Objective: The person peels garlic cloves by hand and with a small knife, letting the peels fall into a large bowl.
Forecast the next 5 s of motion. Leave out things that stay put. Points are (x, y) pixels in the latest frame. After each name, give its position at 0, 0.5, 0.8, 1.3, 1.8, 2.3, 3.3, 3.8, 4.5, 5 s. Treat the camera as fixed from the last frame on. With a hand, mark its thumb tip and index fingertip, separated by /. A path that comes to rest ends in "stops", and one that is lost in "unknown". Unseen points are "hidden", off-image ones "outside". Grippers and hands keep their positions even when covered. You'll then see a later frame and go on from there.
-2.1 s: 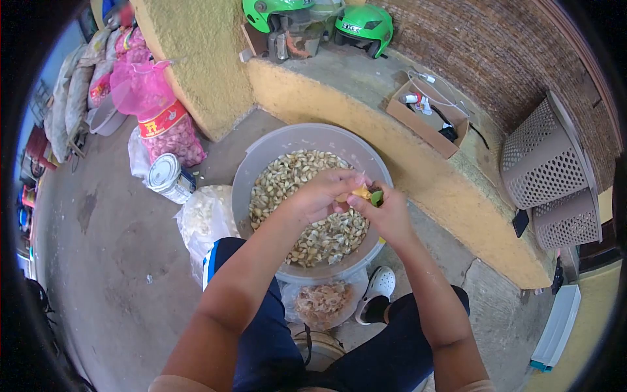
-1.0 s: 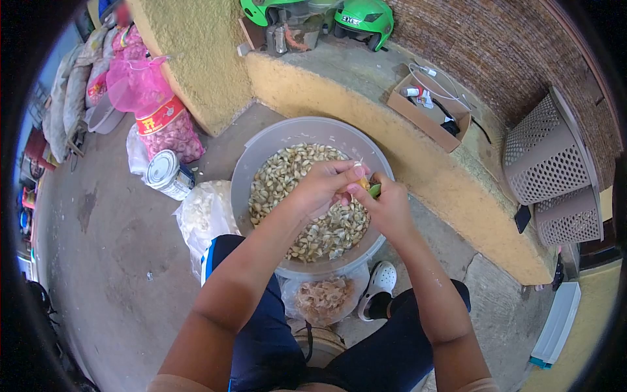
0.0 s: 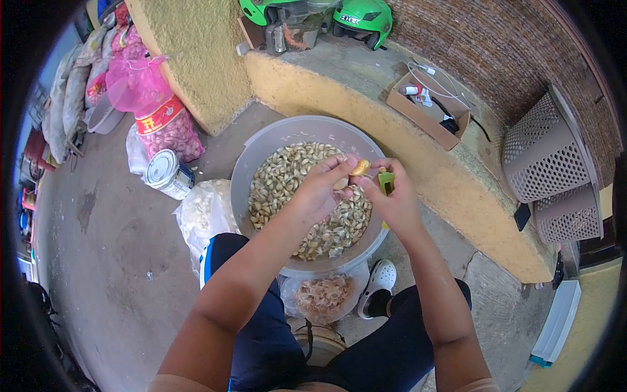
small yellow-green knife: (386, 185) (395, 211) (385, 231) (375, 285) (340, 278) (367, 262) (375, 269) (369, 272) (370, 262) (355, 270)
plump garlic clove: (360, 169) (367, 187) (360, 194) (341, 230) (337, 259) (337, 249) (350, 255) (327, 236) (321, 256) (339, 267)
left hand: (350, 159)/(357, 161) (363, 191)/(357, 183) (351, 191)/(353, 187) (336, 226)/(342, 217) (325, 261)/(332, 246) (329, 252)/(330, 240) (343, 249)/(345, 250) (316, 232)/(333, 233) (316, 234)/(325, 249) (343, 243)/(342, 257)
right hand: (364, 181)/(372, 175) (377, 200)/(381, 190) (367, 225)/(374, 216) (357, 282)/(360, 277) (334, 282)/(342, 276) (344, 261)/(343, 258) (354, 265)/(358, 265) (356, 277)/(362, 271) (352, 267)/(356, 263) (327, 288)/(358, 271)

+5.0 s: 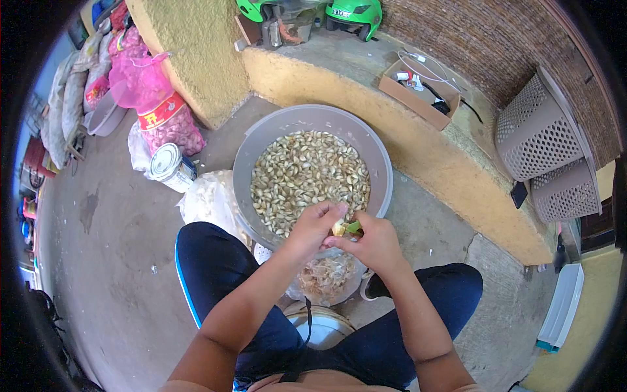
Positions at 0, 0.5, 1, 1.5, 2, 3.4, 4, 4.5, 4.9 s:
small yellow-green knife: (354, 227) (350, 228) (346, 231) (358, 224) (357, 226) (359, 261) (352, 270) (352, 216) (377, 216)
plump garlic clove: (339, 227) (338, 225) (338, 224) (345, 216) (344, 217) (165, 207) hidden hidden hidden
left hand: (341, 203)/(341, 218) (340, 205)/(337, 218) (337, 206)/(336, 216) (344, 199)/(352, 210) (344, 203)/(344, 224) (170, 209)/(175, 211) (208, 257)/(200, 254) (233, 198)/(233, 187) (355, 210)/(347, 195)
right hand: (328, 244)/(357, 231) (328, 239)/(351, 231) (327, 235)/(346, 235) (341, 231)/(362, 225) (339, 232)/(363, 226) (332, 270)/(348, 264) (324, 275)/(342, 273) (350, 225)/(353, 219) (359, 218)/(362, 199)

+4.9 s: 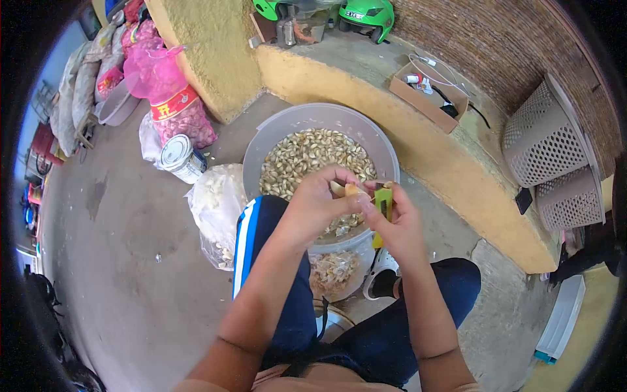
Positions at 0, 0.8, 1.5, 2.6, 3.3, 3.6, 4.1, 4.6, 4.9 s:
small yellow-green knife: (382, 206) (386, 208) (377, 205) (368, 208) (372, 200) (368, 202) (373, 203) (382, 215) (385, 215)
tan garlic clove: (354, 191) (357, 204) (358, 202) (358, 205) (361, 191) (359, 190) (349, 187) (356, 197) (356, 197)
left hand: (362, 198)/(354, 184) (359, 194)/(365, 190) (356, 192)/(354, 195) (351, 198)/(348, 199) (354, 191)/(350, 187) (348, 189)/(348, 189) (346, 185)/(347, 174) (352, 201)/(357, 187) (350, 198)/(353, 186)
right hand: (365, 206)/(369, 189) (368, 208)/(374, 208) (352, 210)/(372, 213) (350, 210)/(368, 214) (358, 195)/(366, 210) (352, 201)/(369, 207) (356, 206)/(367, 203) (363, 200)/(359, 206) (362, 206)/(361, 205)

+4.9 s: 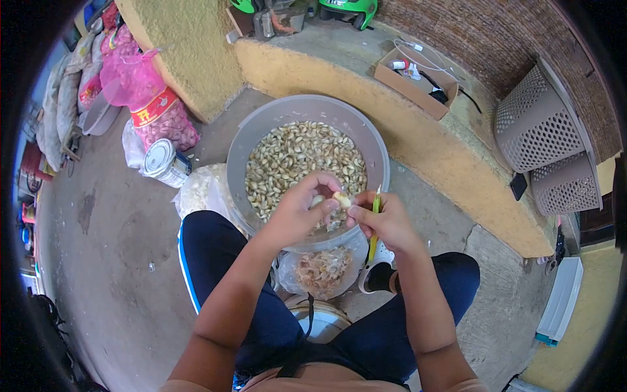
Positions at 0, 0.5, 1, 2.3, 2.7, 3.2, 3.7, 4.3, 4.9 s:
small yellow-green knife: (375, 218) (371, 205) (375, 211) hidden hidden (354, 214) (375, 205) (374, 209) (380, 202)
slender garlic clove: hidden hidden hidden hidden hidden (270, 161) (355, 198) (357, 208) (355, 186)
left hand: (335, 202)/(338, 189) (338, 200)/(337, 183) (339, 204)/(341, 190) (207, 266)/(205, 266) (194, 235)/(195, 237) (266, 158)/(268, 145) (349, 189)/(352, 181) (353, 194)/(352, 191) (344, 186)/(340, 179)
right hand: (349, 209)/(348, 208) (350, 208)/(358, 210) (351, 205)/(353, 207) (335, 264)/(332, 260) (325, 259)/(327, 256) (339, 209)/(342, 208) (346, 214)/(362, 211) (349, 215)/(364, 218) (356, 207)/(377, 211)

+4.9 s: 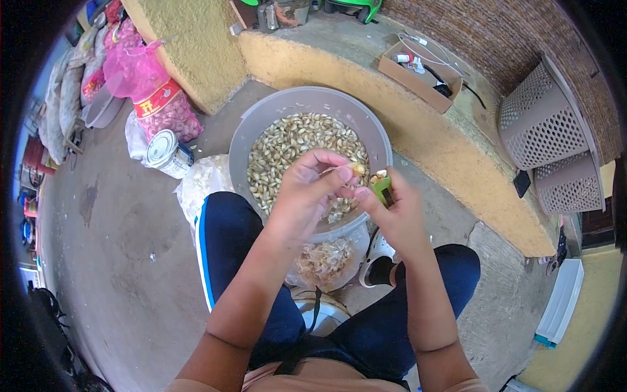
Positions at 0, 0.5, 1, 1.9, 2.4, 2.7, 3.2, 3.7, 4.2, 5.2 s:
small yellow-green knife: (381, 188) (385, 184) (387, 183) (379, 188) (372, 193) (372, 196) (363, 200) (362, 187) (363, 236) (324, 222)
slender garlic clove: (356, 171) (358, 180) (365, 181) (343, 171) (354, 191) (355, 195) (353, 201) (350, 181) (347, 173) hidden
left hand: (344, 170)/(340, 163) (358, 191)/(350, 179) (358, 195)/(353, 185) (345, 180)/(339, 163) (339, 184)/(353, 185) (342, 184)/(356, 185) (341, 184)/(351, 193) (339, 176)/(348, 173) (337, 172)/(340, 165) (207, 244)/(207, 245)
right hand: (357, 192)/(378, 198) (365, 188)/(377, 190) (367, 184)/(379, 193) (367, 192)/(383, 195) (345, 207)/(365, 198) (344, 209)/(364, 201) (338, 208)/(361, 202) (344, 183)/(349, 197) (349, 178)/(344, 202) (320, 229)/(332, 226)

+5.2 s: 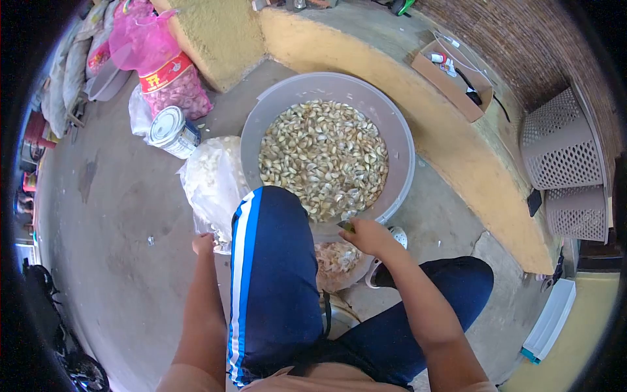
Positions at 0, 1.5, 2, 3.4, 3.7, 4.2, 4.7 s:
small yellow-green knife: (347, 226) (387, 195) (384, 195) (375, 191) stops
left hand: (212, 234)/(211, 234) (351, 149)/(352, 143) (368, 140)/(364, 140) (354, 150)/(350, 152) (364, 156)/(361, 152) (371, 152)/(371, 155) (358, 128)/(359, 127)
right hand: (343, 235)/(355, 231) (405, 198)/(400, 198) (401, 198)/(395, 196) (393, 195)/(389, 194) stops

